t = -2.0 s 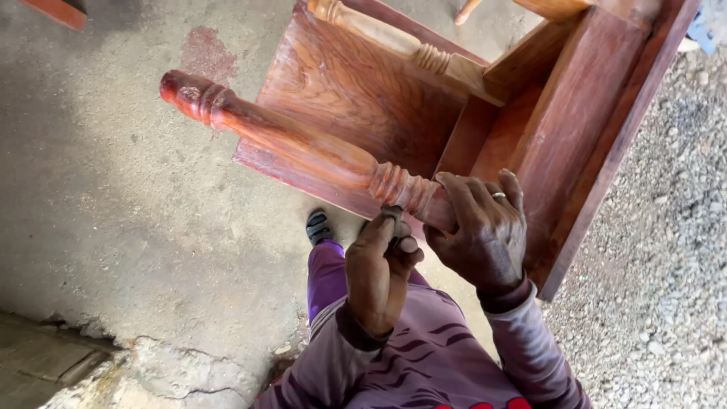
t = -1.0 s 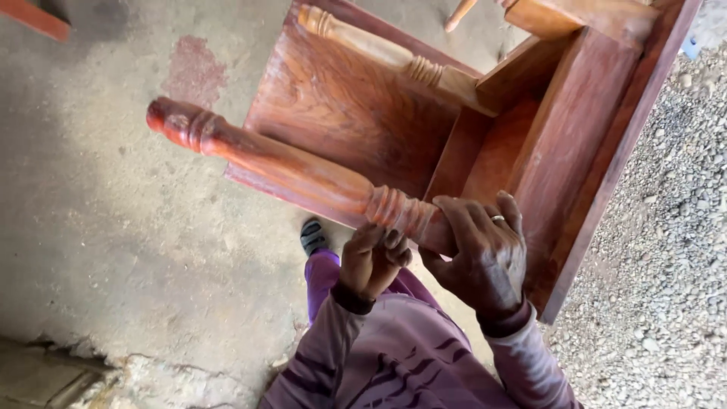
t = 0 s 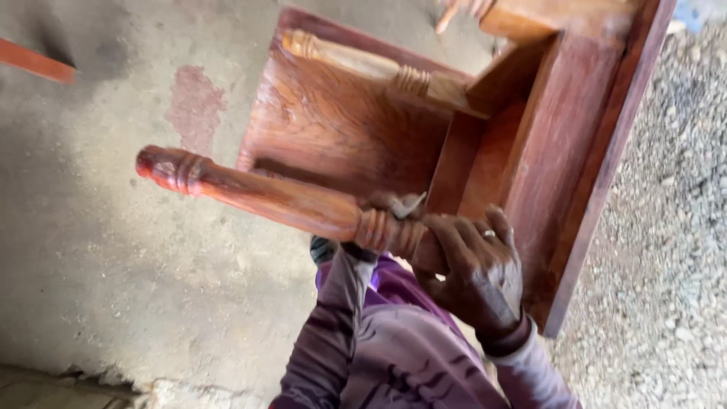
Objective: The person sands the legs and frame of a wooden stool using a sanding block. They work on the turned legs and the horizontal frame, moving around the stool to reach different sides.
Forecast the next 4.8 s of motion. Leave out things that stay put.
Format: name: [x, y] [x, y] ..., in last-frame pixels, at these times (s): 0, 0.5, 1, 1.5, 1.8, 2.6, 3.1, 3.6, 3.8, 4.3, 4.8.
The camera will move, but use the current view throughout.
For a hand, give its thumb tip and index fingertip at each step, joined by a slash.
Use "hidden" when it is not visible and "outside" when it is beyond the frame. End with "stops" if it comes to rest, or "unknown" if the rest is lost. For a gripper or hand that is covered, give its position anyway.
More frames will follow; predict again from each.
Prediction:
folded grey sandpaper: [408, 204] [404, 199] [385, 268] [384, 266] [378, 284] [398, 253] [400, 233] [375, 251] [375, 257] [390, 229] [395, 223]
left hand: [403, 217]/[398, 229] [404, 217]/[400, 233] [375, 264]/[384, 261] [373, 255]/[378, 268] [393, 302]/[391, 291] [402, 277]/[406, 258] [410, 262]/[409, 240] [386, 270]/[376, 262] [385, 264]/[347, 249] [387, 248]/[376, 227] [394, 249]/[393, 218]
right hand: [423, 249]/[431, 220] [415, 248]/[431, 213] [429, 259]/[431, 226] [431, 256]/[427, 224] [433, 260]/[431, 226] [434, 262]/[434, 229] [422, 263]/[435, 232] [418, 262]/[432, 231] [413, 262]/[436, 230] [417, 266]/[433, 227] [415, 257]/[429, 223]

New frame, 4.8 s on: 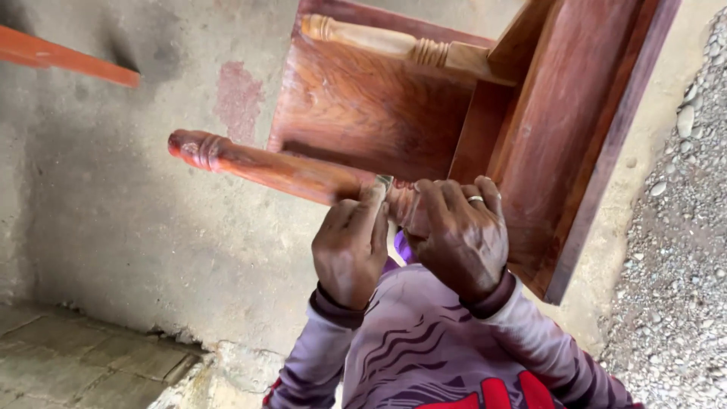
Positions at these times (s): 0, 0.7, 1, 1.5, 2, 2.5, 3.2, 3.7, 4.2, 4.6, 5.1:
folded grey sandpaper: [384, 185] [380, 187] [382, 183] [382, 184] [338, 174] [383, 178] [392, 170] hidden hidden hidden hidden
left hand: [385, 210]/[379, 179] [381, 207]/[377, 178] [383, 206]/[377, 178] [381, 212]/[377, 180] [340, 183]/[325, 155] [382, 186]/[373, 185] [390, 185]/[383, 173] [396, 166]/[391, 165] [393, 170]/[392, 164] [407, 165]/[397, 159] [399, 162]/[390, 155]
right hand: [408, 219]/[420, 185] [416, 202]/[416, 179] [417, 201]/[418, 181] [407, 202]/[414, 186] [417, 199]/[418, 178] [411, 191]/[427, 174] [429, 193]/[433, 167] [422, 187]/[428, 161] [417, 180]/[428, 163] stops

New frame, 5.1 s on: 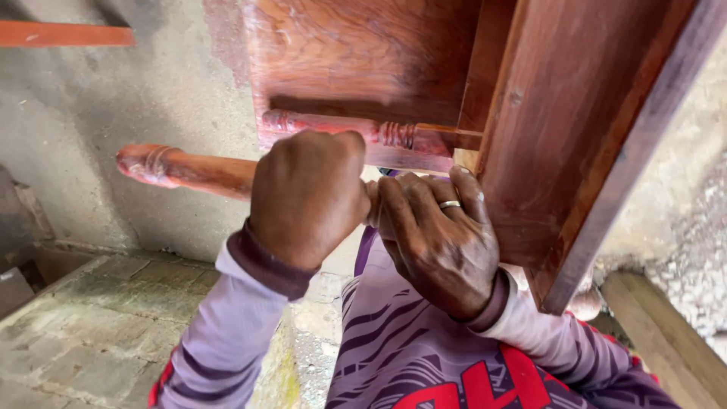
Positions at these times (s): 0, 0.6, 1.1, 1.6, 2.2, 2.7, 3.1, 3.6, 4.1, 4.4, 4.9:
left hand: [359, 176]/[345, 171] [353, 179]/[353, 172] [356, 178]/[356, 167] [348, 145]/[339, 155] [362, 171]/[356, 163] [370, 143]/[369, 137] [375, 150]/[365, 141] [343, 163]/[333, 157] [328, 189]/[321, 186] [350, 170]/[341, 162] [365, 162]/[359, 143]
right hand: [380, 204]/[387, 179] [384, 206]/[388, 185] [381, 208]/[380, 181] [367, 204]/[380, 179] [383, 204]/[384, 177] [380, 207]/[385, 176] [380, 208]/[381, 175] [379, 217]/[378, 182] [363, 211]/[379, 191] [375, 215]/[380, 185] [379, 223]/[378, 187]

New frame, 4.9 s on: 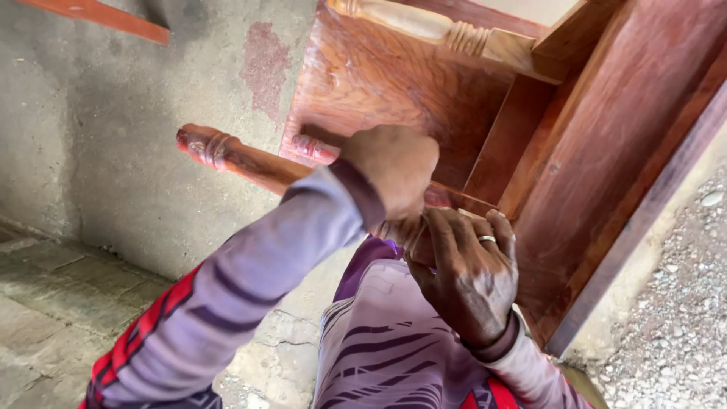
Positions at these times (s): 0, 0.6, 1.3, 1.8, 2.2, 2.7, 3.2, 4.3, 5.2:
folded grey sandpaper: hidden hidden hidden [383, 207] [371, 228] [341, 278] [178, 166] [341, 162] [352, 230]
left hand: [410, 189]/[406, 173] [412, 190]/[408, 172] [406, 195]/[398, 176] [382, 230]/[376, 227] [373, 237]/[367, 228] [322, 293]/[319, 289] [162, 158]/[165, 143] [334, 150]/[356, 143] [358, 215]/[364, 211]
right hand: [418, 242]/[430, 208] [416, 234]/[428, 207] [423, 233]/[434, 208] [418, 243]/[431, 213] [408, 248]/[426, 213] [391, 263]/[432, 216] [324, 200]/[389, 244] [280, 143]/[324, 209] [287, 142]/[330, 208]

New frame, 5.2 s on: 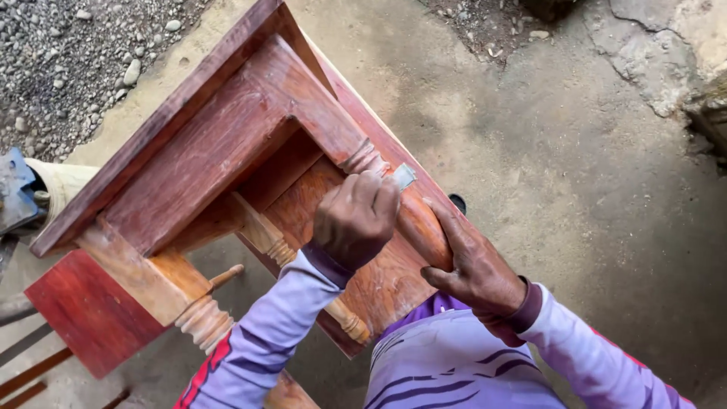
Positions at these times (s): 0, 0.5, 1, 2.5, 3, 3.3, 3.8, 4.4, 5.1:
folded grey sandpaper: [402, 177] [401, 173] [398, 182] [422, 160] hidden hidden hidden hidden [402, 164]
left hand: [390, 188]/[381, 191] [398, 187]/[394, 178] [395, 188]/[395, 175] [408, 156]/[399, 164] [412, 154]/[404, 161] [412, 148]/[405, 151] [409, 153]/[404, 154] [408, 161]/[400, 161] [398, 175]/[382, 179]

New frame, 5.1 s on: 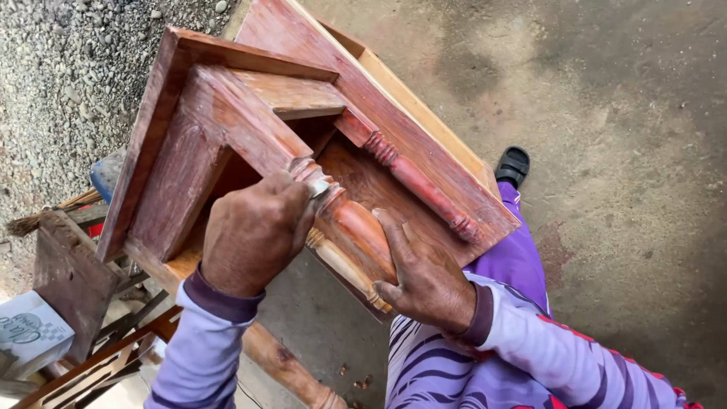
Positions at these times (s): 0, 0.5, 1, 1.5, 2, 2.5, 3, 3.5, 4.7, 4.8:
folded grey sandpaper: [318, 187] [345, 175] [349, 172] hidden hidden hidden hidden hidden [315, 191] [316, 183]
left hand: [313, 201]/[296, 207] [329, 188]/[314, 198] [329, 173]/[316, 186] [349, 163]/[353, 156] [369, 155]/[366, 150] [373, 148]/[370, 149] [365, 153]/[362, 149] [353, 158]/[357, 149] [307, 206]/[290, 207] [311, 203]/[291, 210]

